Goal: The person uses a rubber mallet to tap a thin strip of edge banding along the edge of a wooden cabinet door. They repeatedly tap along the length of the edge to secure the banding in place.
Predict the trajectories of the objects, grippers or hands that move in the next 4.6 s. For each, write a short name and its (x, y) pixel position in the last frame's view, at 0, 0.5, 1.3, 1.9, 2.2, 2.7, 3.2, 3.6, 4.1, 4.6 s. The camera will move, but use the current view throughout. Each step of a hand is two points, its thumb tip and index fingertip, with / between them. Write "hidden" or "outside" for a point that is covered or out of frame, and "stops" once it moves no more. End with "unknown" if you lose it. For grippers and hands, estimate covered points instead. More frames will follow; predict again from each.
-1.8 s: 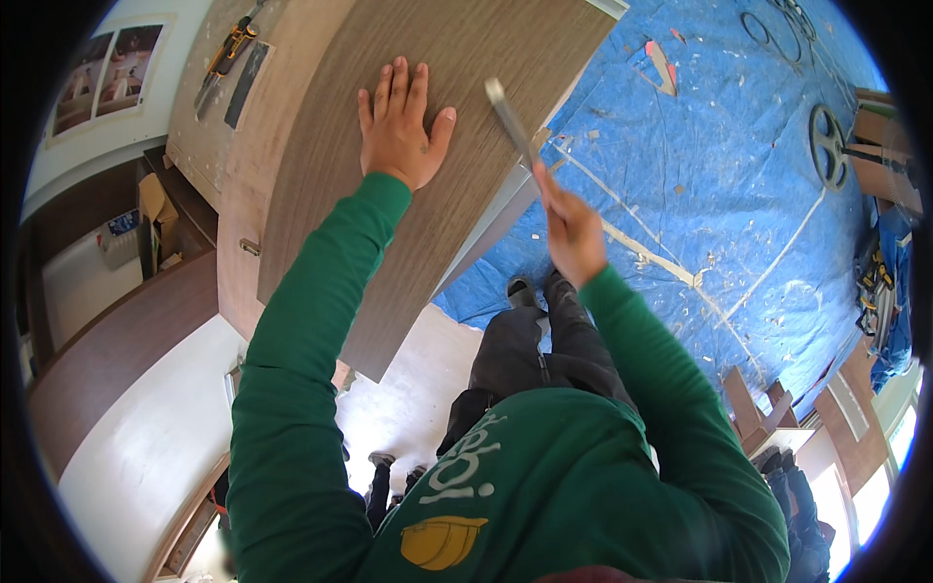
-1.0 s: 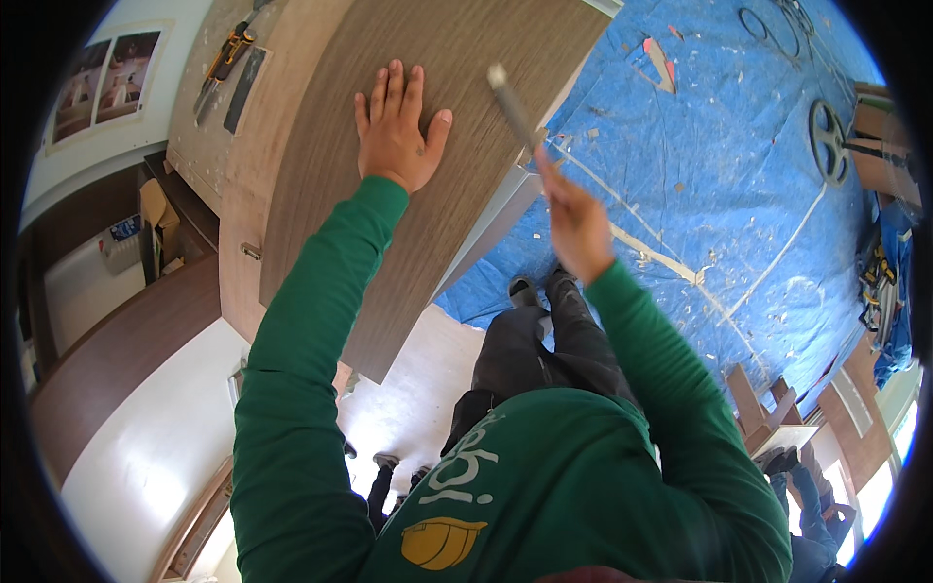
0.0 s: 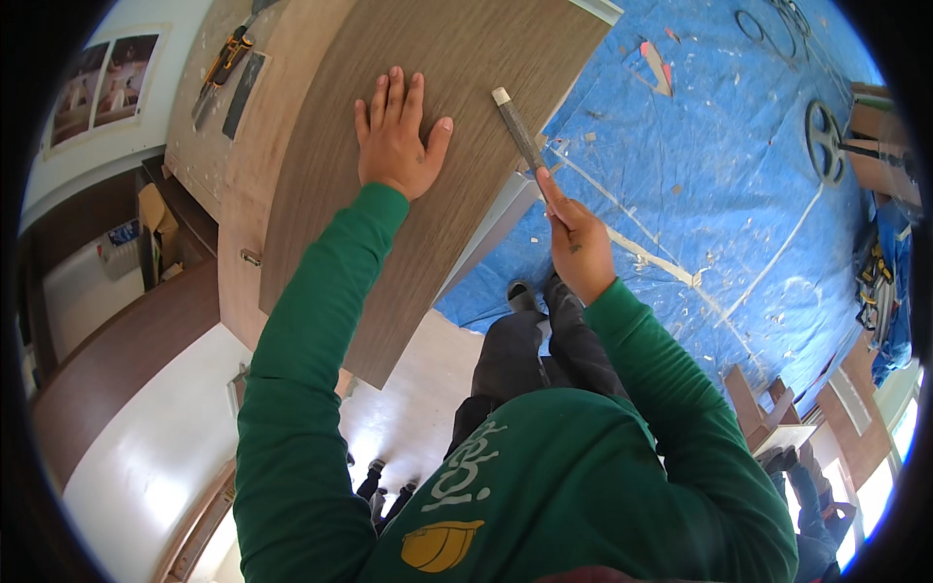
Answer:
metal hand file with black handle and pale tip: (536, 165) (542, 226) (644, 284) (596, 205) (536, 204) (574, 160) (606, 158) (600, 133) (514, 226) (550, 158)
right hand: (559, 196)/(546, 152) (559, 266)/(551, 229) (641, 296)/(649, 267) (586, 222)/(593, 183) (541, 229)/(540, 192) (581, 190)/(577, 154) (597, 172)/(610, 133) (591, 145)/(601, 109) (518, 245)/(517, 211) (539, 181)/(552, 149)

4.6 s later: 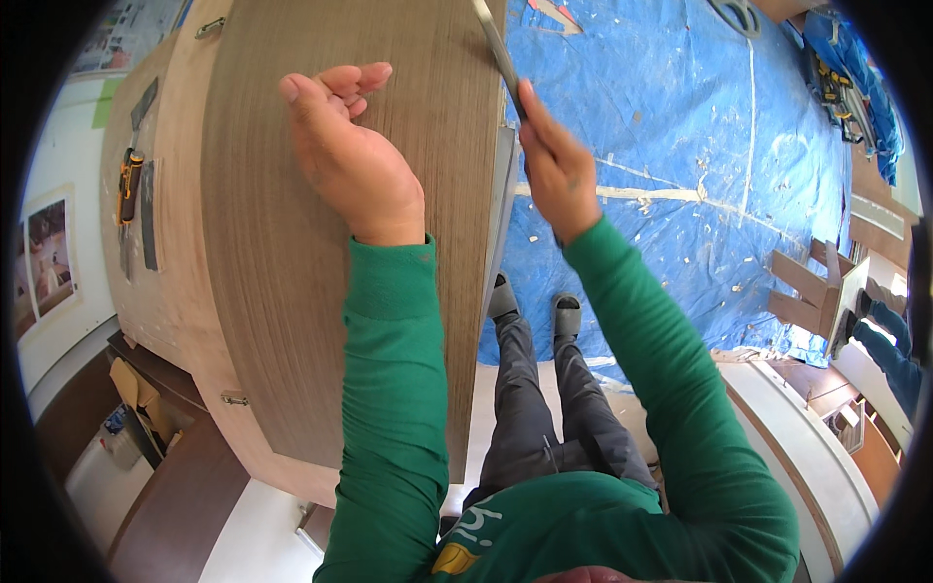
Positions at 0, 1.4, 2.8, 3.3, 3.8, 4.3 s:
metal hand file with black handle and pale tip: (519, 102) (552, 245) (529, 162) (543, 206) (571, 238) (554, 187)
left hand: (285, 83)/(358, 77) (306, 81)/(349, 75) (282, 86)/(356, 58) (279, 92)/(354, 63) (284, 89)/(355, 60) (289, 85)/(363, 60)
right hand: (521, 138)/(516, 89) (561, 276)/(544, 231) (552, 210)/(524, 163) (564, 248)/(542, 206) (579, 254)/(559, 213) (566, 217)/(545, 171)

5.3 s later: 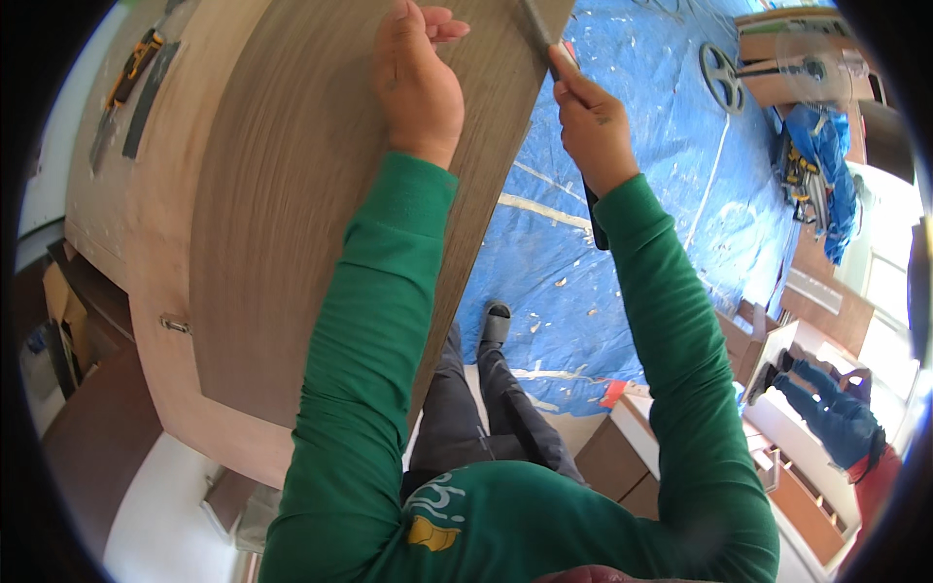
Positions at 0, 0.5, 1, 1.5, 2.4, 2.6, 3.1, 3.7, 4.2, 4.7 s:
metal hand file with black handle and pale tip: (557, 70) (595, 336) (574, 343) (559, 255) (509, 129) (525, 108) (532, 97) (504, 283) (512, 216) (506, 231)
left hand: (403, 7)/(442, 16) (550, 114)/(553, 52) (500, 129)/(506, 56) (489, 29)/outside (476, 8)/outside (474, 4)/outside outside outside outside outside
right hand: (561, 100)/(557, 67) (591, 338)/(587, 324) (574, 352)/(566, 340) (558, 283)/(571, 244) (510, 171)/(518, 125) (529, 158)/(529, 111) (541, 157)/(534, 105) (517, 310)/(511, 267) (529, 266)/(508, 221) (530, 276)/(508, 236)

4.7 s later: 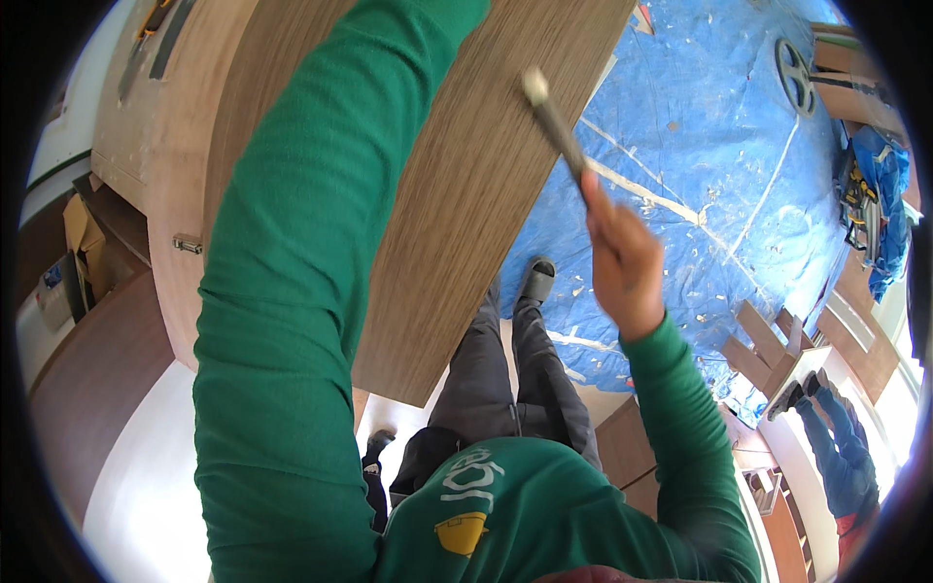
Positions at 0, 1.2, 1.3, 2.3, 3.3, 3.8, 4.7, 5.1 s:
metal hand file with black handle and pale tip: (582, 175) (595, 136) (590, 165) (578, 155) (624, 327) (637, 362) (714, 403) (705, 428)
left hand: outside outside outside outside (508, 240)/(577, 205) (564, 108)/(574, 35) (525, 393)/(502, 375) (643, 399)/(701, 394)
right hand: (599, 232)/(584, 180) (606, 177)/(602, 120) (606, 196)/(599, 141) (596, 209)/(586, 151) (621, 334)/(610, 315) (627, 380)/(620, 374) (700, 429)/(693, 422) (684, 455)/(681, 445)

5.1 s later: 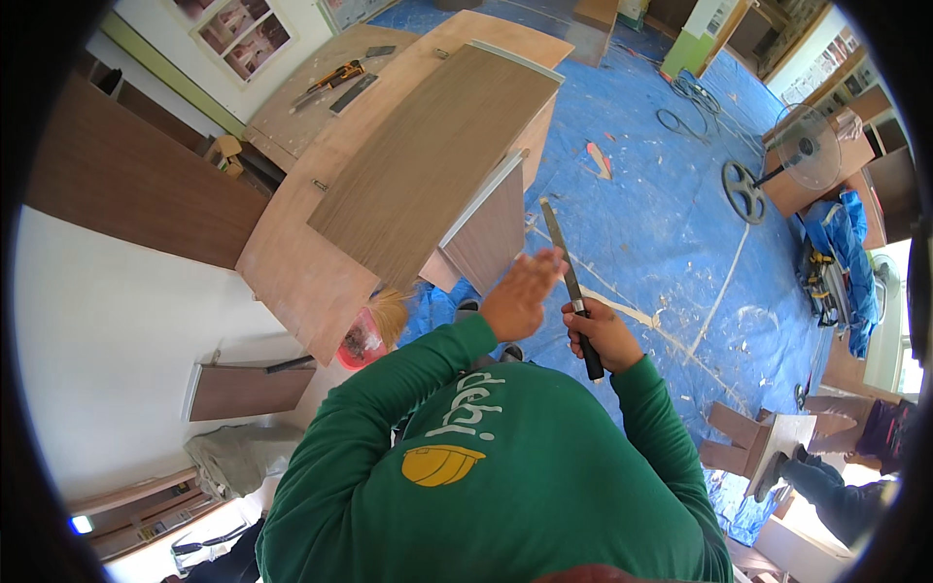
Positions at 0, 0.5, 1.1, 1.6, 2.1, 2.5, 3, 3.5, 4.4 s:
metal hand file with black handle and pale tip: (571, 286) (574, 300) (581, 294) (612, 349) (640, 362) (626, 362) (629, 363) (627, 361) (621, 364)
left hand: (539, 304)/(563, 268) (530, 286)/(547, 249) (497, 309)/(492, 298) (423, 291)/(420, 291) (397, 270)/(417, 283) (405, 283)/(413, 291) (406, 297)/(402, 281) (406, 296)/(403, 281) (410, 287)/(403, 279)
right hand: (567, 317)/(567, 318) (574, 336)/(573, 330) (579, 330)/(581, 328) (611, 384)/(613, 377) (635, 398)/(639, 396) (626, 394)/(630, 393) (625, 392)/(630, 391) (623, 394)/(629, 392) (618, 397)/(624, 395)

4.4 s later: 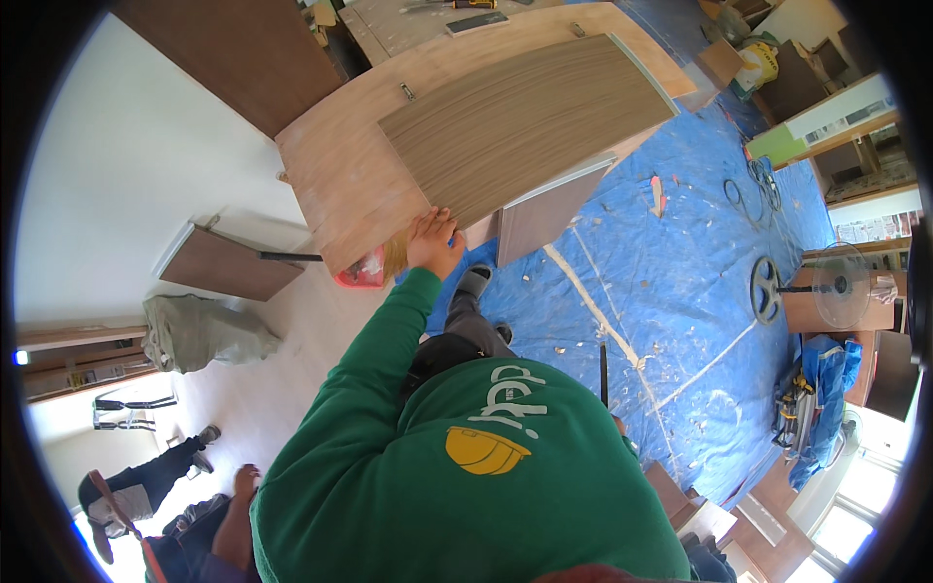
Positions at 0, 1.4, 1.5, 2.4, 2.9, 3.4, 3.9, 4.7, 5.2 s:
metal hand file with black handle and pale tip: (604, 391) (593, 401) (591, 397) (567, 411) (552, 409) (526, 448) (552, 416) (615, 256) (601, 206)
left hand: (457, 233)/(453, 222) (446, 302)/(431, 308) (462, 294)/(444, 296) (526, 200)/(549, 172) (614, 163)/(630, 140) (668, 130)/(675, 113) (615, 160)/(635, 150) (571, 75)/(570, 105) (579, 76)/(582, 94)
right hand: (589, 419)/(593, 419) (580, 427)/(586, 423) (577, 423)/(582, 420) (548, 427)/(552, 427) (527, 421)/(532, 423) (498, 459)/(502, 461) (526, 430)/(533, 433) (597, 265)/(600, 265) (588, 206)/(587, 216)

